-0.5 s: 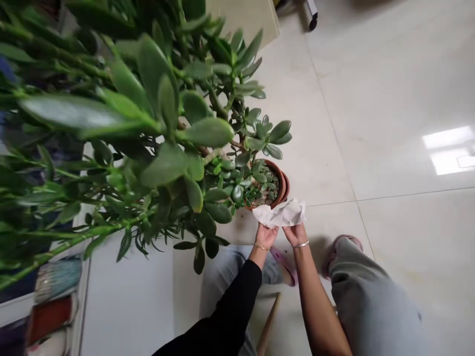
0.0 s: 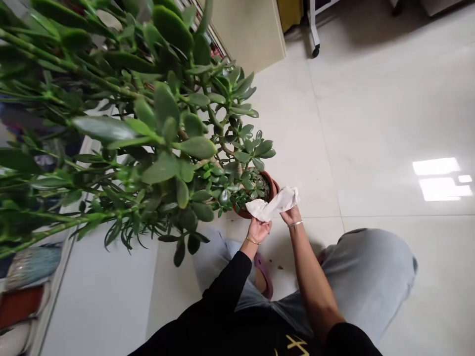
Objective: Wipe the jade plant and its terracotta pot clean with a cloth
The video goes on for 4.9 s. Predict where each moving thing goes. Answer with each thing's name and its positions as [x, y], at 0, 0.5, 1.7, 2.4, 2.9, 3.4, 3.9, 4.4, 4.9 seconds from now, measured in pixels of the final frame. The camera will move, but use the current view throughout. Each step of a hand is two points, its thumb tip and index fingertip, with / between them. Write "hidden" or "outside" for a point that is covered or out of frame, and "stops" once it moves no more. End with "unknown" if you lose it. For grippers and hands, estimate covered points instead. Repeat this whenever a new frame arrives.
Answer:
white cloth: [272, 205] [265, 202] [261, 193] [263, 193] [261, 191] [261, 196] [259, 192] [258, 197] [262, 197]
left hand: [260, 209]/[262, 209] [254, 207]/[255, 204] [255, 192]/[256, 194] [253, 195]/[257, 194] [255, 192]/[256, 192] [256, 195]/[257, 193] [256, 195]/[257, 193] [252, 193]/[255, 198] [252, 196]/[255, 196]
right hand: [288, 190]/[283, 188] [271, 191]/[269, 190] [260, 186]/[261, 186] stops

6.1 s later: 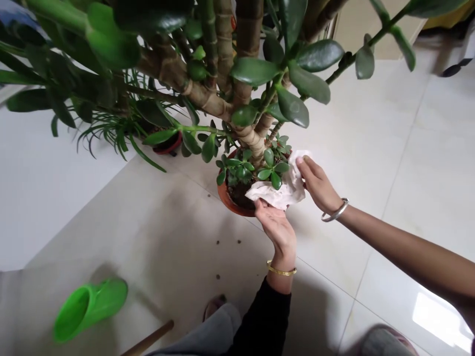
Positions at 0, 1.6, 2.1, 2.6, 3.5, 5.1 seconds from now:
white cloth: [282, 188] [295, 202] [317, 216] [291, 190] [282, 183] [292, 182]
left hand: [255, 198]/[262, 178] [268, 208]/[272, 192] [279, 215]/[297, 207] [260, 198]/[266, 187] [281, 174]/[279, 176] [271, 212]/[262, 206]
right hand: [296, 159]/[293, 171] [324, 178]/[314, 171] [324, 188]/[323, 178] [301, 161]/[301, 162] [271, 174]/[282, 168] [307, 143]/[299, 148]

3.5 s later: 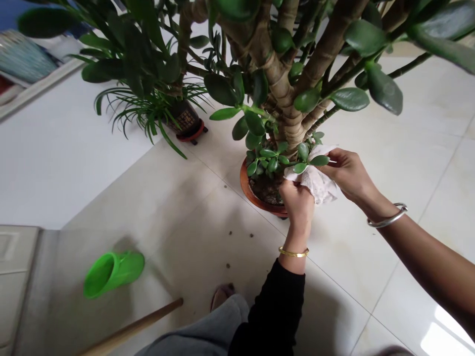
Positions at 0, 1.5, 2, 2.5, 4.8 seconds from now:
white cloth: [315, 179] [331, 179] [313, 189] [307, 175] [307, 184]
left hand: [316, 169]/[312, 171] [302, 207]/[288, 201] [308, 191]/[292, 181] [311, 181]/[306, 163] [307, 182]/[288, 169]
right hand: [307, 168]/[317, 164] [357, 138]/[345, 142] [308, 164]/[318, 155] [304, 168]/[301, 161] [302, 152]/[312, 159]

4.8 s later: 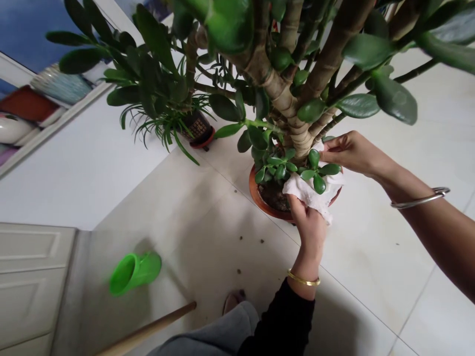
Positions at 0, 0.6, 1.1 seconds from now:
white cloth: [318, 191] [305, 190] [310, 183]
left hand: [317, 189]/[297, 174] [305, 187]/[292, 178] [310, 178]/[294, 177]

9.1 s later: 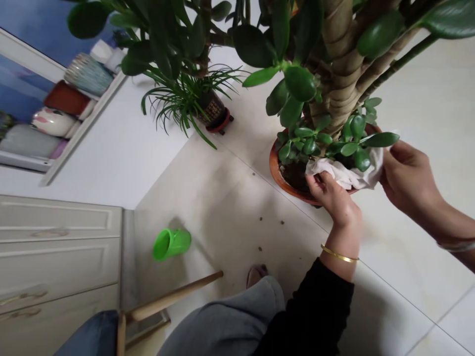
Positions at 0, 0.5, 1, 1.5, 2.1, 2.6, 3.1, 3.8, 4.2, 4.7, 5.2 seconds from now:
white cloth: [349, 173] [339, 179] [337, 183] [322, 181] [319, 176] [323, 177] [325, 175] [322, 176] [321, 183] [297, 173] [302, 171]
left hand: [326, 169]/[316, 158] [312, 158]/[316, 149] [306, 142]/[312, 145] [315, 148]/[313, 149] [308, 150]/[307, 157] [311, 141]/[313, 146] [307, 135]/[313, 138] [305, 153]/[305, 143] [305, 165]/[308, 154] [283, 160]/[283, 155] [290, 149]/[286, 155]
right hand: [370, 145]/[370, 148] [349, 176]/[342, 165] [347, 184]/[340, 173] [329, 182]/[325, 181] [325, 174]/[320, 175] [334, 170]/[330, 178] [336, 170]/[327, 173] [337, 170]/[329, 178] [334, 176]/[328, 185] [311, 167]/[309, 166] [313, 160]/[313, 161]

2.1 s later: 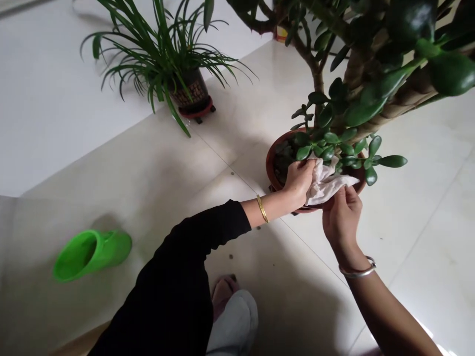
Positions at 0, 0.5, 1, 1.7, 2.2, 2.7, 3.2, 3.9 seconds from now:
white cloth: [326, 184] [330, 185] [330, 184] [329, 185] [328, 190] [308, 178] [309, 176] [304, 169]
left hand: [316, 158]/[318, 164] [323, 150]/[323, 155] [319, 144]/[321, 148] [315, 160]/[315, 151] [316, 171]/[317, 162] [297, 162]/[298, 157] [304, 153]/[299, 158] [313, 148]/[311, 145]
right hand: [336, 182]/[326, 183] [344, 180]/[335, 187] [345, 180]/[331, 183] [348, 180]/[334, 187] [346, 185]/[334, 193] [326, 174]/[318, 173] [322, 168]/[318, 170] unknown

